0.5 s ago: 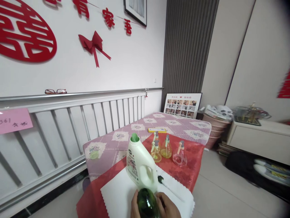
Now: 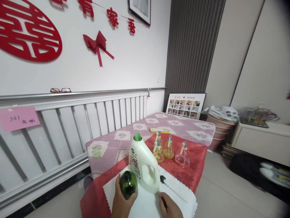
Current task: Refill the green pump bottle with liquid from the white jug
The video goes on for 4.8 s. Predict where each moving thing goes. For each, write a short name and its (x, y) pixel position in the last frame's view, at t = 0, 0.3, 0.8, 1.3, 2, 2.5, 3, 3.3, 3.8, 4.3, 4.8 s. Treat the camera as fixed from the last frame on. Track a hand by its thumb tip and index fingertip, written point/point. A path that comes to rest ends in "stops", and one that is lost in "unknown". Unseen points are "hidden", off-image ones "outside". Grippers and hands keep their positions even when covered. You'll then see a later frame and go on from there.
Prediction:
white detergent jug: (143, 165) (143, 165) (143, 165) (144, 163) (170, 181) (175, 187) (174, 186) (172, 186) (170, 184) (170, 182) (170, 182)
left hand: (129, 192)/(118, 175) (128, 190)/(118, 177) (129, 192)/(118, 177) (130, 193)/(118, 176) (130, 198)/(121, 178) stops

